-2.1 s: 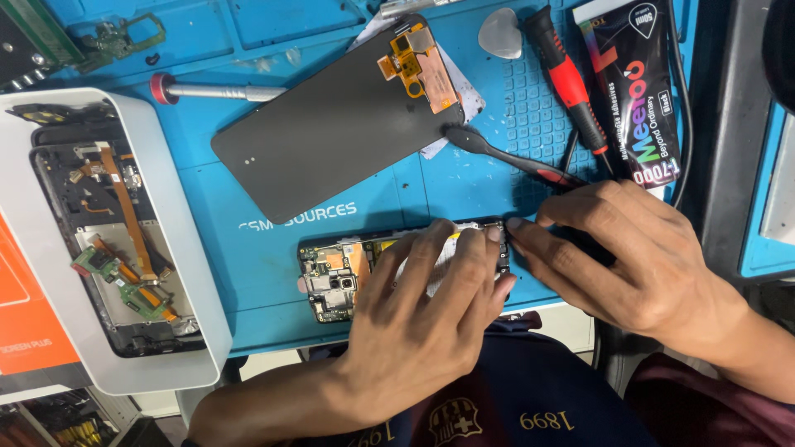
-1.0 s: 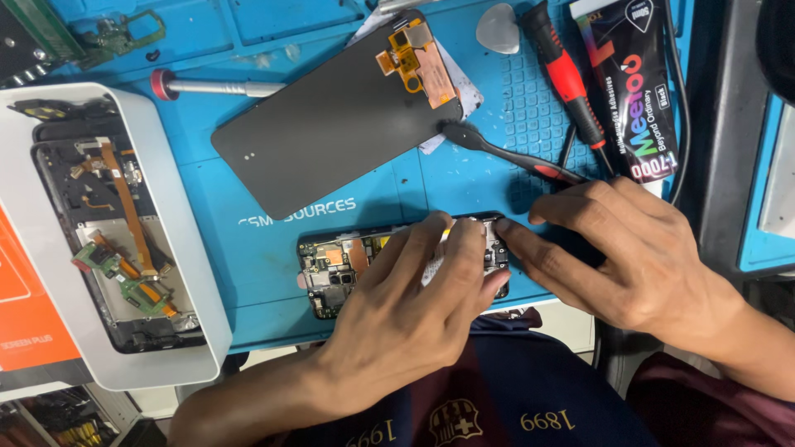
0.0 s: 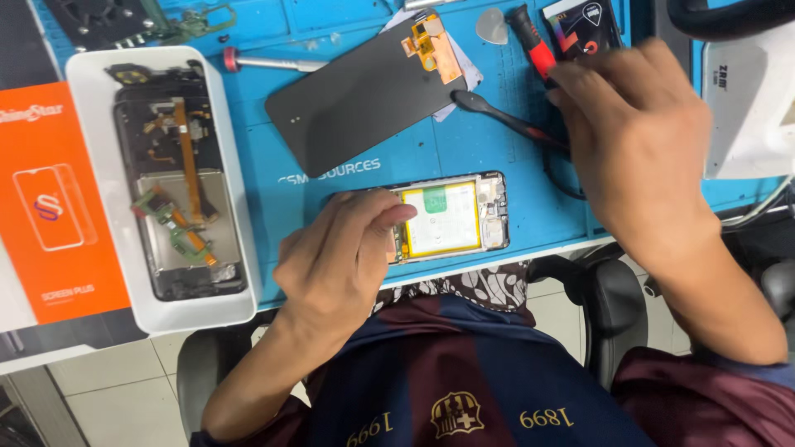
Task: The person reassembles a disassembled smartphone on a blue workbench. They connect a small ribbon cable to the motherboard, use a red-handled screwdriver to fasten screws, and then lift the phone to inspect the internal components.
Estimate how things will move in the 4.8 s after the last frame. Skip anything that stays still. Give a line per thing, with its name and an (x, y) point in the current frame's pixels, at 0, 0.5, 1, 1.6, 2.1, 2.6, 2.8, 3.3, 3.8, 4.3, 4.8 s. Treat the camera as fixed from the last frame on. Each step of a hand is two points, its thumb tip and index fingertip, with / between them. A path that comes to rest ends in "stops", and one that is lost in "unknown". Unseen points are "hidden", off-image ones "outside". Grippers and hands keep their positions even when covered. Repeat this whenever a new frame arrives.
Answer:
red and black screwdriver: (543, 61) (543, 61) (543, 61) (545, 86) (627, 256) (593, 275) (604, 255) (601, 271) (598, 277) stops
left hand: (399, 207)/(376, 230) (450, 253)/(416, 204) (463, 267)/(436, 188) (464, 279)/(445, 170) (468, 281)/(458, 168) (472, 258)/(475, 188) (465, 251)/(479, 200) (462, 249)/(478, 205) stops
right hand: (553, 97)/(560, 74) (308, 87)/(315, 60) (297, 44)/(303, 38) (551, 111)/(561, 58) (572, 233)/(625, 222) (533, 257)/(563, 250) (544, 241)/(574, 228) (544, 264)/(572, 248) (541, 270)/(571, 258) (546, 280)/(576, 275) (545, 278)/(573, 262)

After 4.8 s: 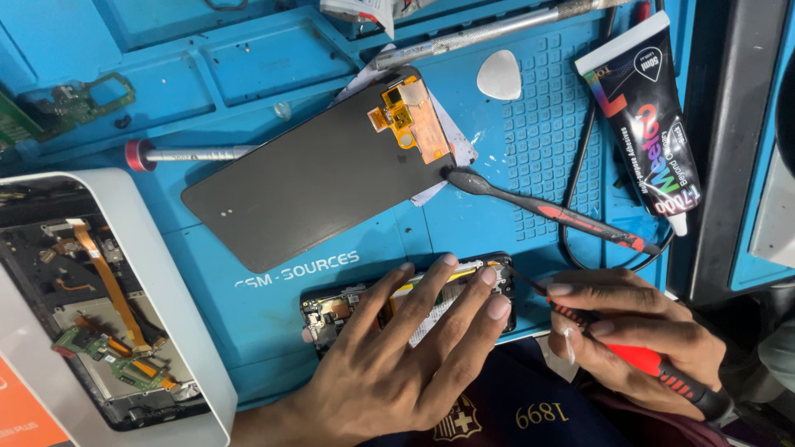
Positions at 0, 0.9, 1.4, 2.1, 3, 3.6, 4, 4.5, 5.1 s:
red and black screwdriver: (625, 350) (633, 342) (623, 347) (620, 349) (629, 343) (645, 337) (632, 341) (625, 352) (615, 347)
left hand: (474, 332)/(496, 300) (473, 331)/(492, 301) (476, 330)/(495, 299) (479, 334)/(496, 297) (475, 328)/(495, 299) (486, 342)/(499, 313) (489, 347)/(496, 302) (492, 355)/(470, 325) (485, 345)/(473, 323)
right hand: (567, 342)/(602, 328) (575, 334)/(608, 318) (567, 341)/(590, 324) (559, 337)/(584, 329) (567, 335)/(613, 315) (572, 320)/(631, 304) (561, 322)/(617, 309) (560, 329)/(614, 320) (549, 313)/(601, 314)

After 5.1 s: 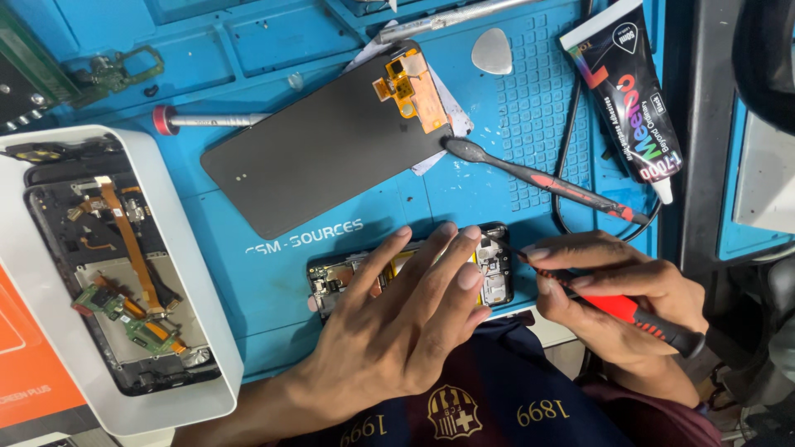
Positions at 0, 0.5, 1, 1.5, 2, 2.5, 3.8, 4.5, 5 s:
red and black screwdriver: (604, 300) (613, 297) (619, 297) (614, 298) (608, 300) (599, 296) (690, 271) (678, 363) outside
left hand: (482, 310)/(467, 267) (474, 309)/(494, 270) (483, 312)/(501, 274) (487, 311)/(498, 278) (498, 315)/(499, 268) (509, 329)/(499, 263) (567, 355)/(589, 317) outside/(556, 442) outside
right hand: (542, 278)/(590, 274) (550, 269)/(600, 267) (549, 272)/(606, 269) (551, 280)/(607, 270) (547, 286)/(599, 277) (542, 290)/(591, 277) (651, 283)/(701, 263) (657, 405)/(677, 368) (785, 385)/outside

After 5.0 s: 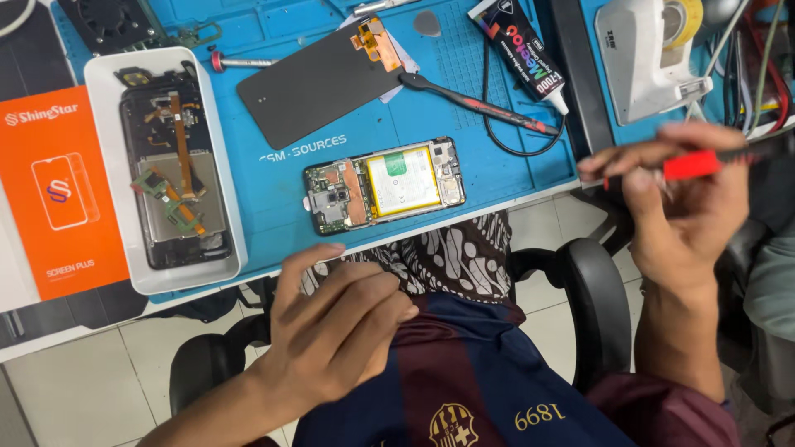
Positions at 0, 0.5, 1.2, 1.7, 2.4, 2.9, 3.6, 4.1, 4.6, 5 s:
red and black screwdriver: (679, 168) (484, 59) (464, 73) stops
small green circuit board: (166, 205) (166, 205) (166, 205) (166, 205) (156, 200) (148, 197) (163, 188) (481, 162) (477, 166) (462, 151)
left hand: (404, 307)/(390, 308) (396, 295)/(420, 276) (410, 220)/(426, 181) (409, 216)/(422, 177) (204, 188)/(187, 143) (184, 236)/(133, 173) (213, 239)/(124, 149) (490, 215)/(473, 88) (484, 204)/(490, 117) (473, 197)/(457, 93)
right hand: (631, 173)/(663, 135) (492, 90)/(513, 54) (597, 167)/(570, 145) (591, 179)/(594, 153) (458, 115)/(451, 99) (491, 106)/(475, 102) (548, 96)/(539, 86) (514, 107)/(519, 87) (518, 155)/(514, 133) (488, 178)/(491, 159)

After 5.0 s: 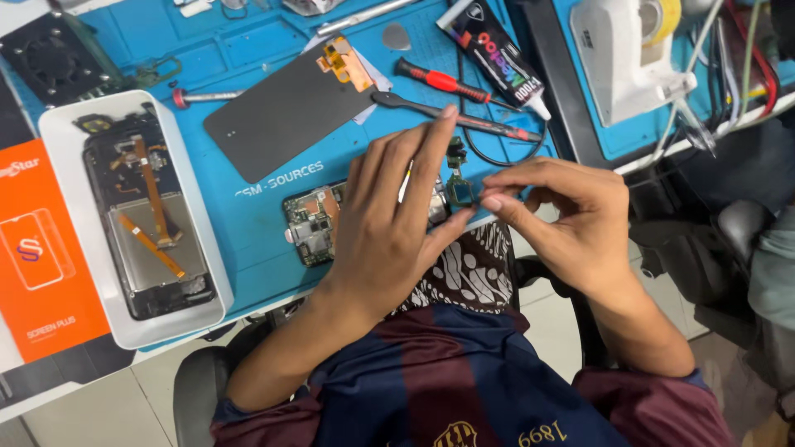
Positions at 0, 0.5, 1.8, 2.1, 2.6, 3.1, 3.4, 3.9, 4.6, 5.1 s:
small green circuit board: (457, 173) (450, 175) (465, 190) (459, 190) (453, 193) (448, 195) stops
left hand: (473, 217)/(446, 118) (461, 212)/(442, 130) (439, 214)/(424, 204) (429, 207)/(423, 195) (423, 194)/(417, 179) (425, 200)/(423, 167) (422, 195)/(419, 145) (425, 195)/(422, 136) (424, 207)/(430, 143) (427, 210)/(431, 146)
right hand: (488, 198)/(490, 178) (476, 204)/(475, 189) (494, 210)/(494, 210) (489, 211)/(490, 209) (478, 217)/(479, 213) (474, 215)/(475, 212) (472, 217)/(475, 212) (474, 215)/(475, 211) (474, 215)/(475, 209) (471, 218)/(470, 215)

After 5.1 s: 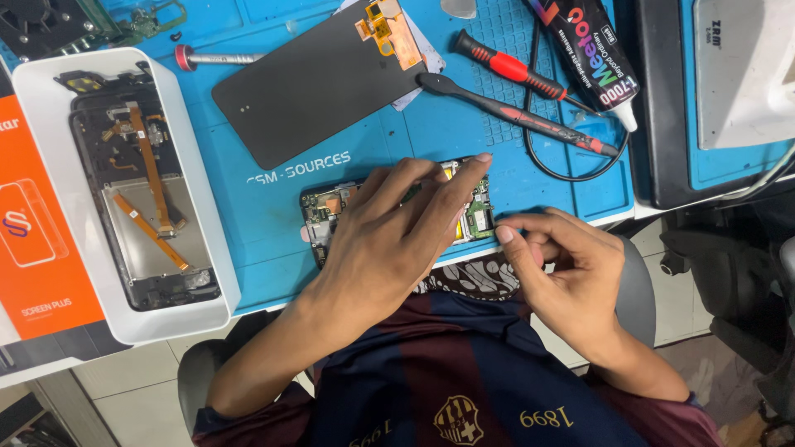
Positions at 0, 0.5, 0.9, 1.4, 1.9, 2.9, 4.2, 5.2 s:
small green circuit board: (479, 205) (476, 206) (477, 207) (476, 209) (479, 215) (479, 212) (470, 200) (472, 186)
left hand: (459, 222)/(479, 156) (459, 215)/(477, 152) (460, 213)/(476, 154) (460, 218)/(479, 153) (461, 222)/(490, 153) (460, 220)/(484, 152) (452, 214)/(448, 138) (456, 213)/(449, 133)
right hand: (505, 232)/(504, 227) (500, 233)/(503, 221) (500, 233)/(505, 221) (489, 244)/(501, 216) (487, 248)/(495, 222) (472, 259)/(488, 236) (495, 220)/(494, 198) (482, 224)/(493, 209)

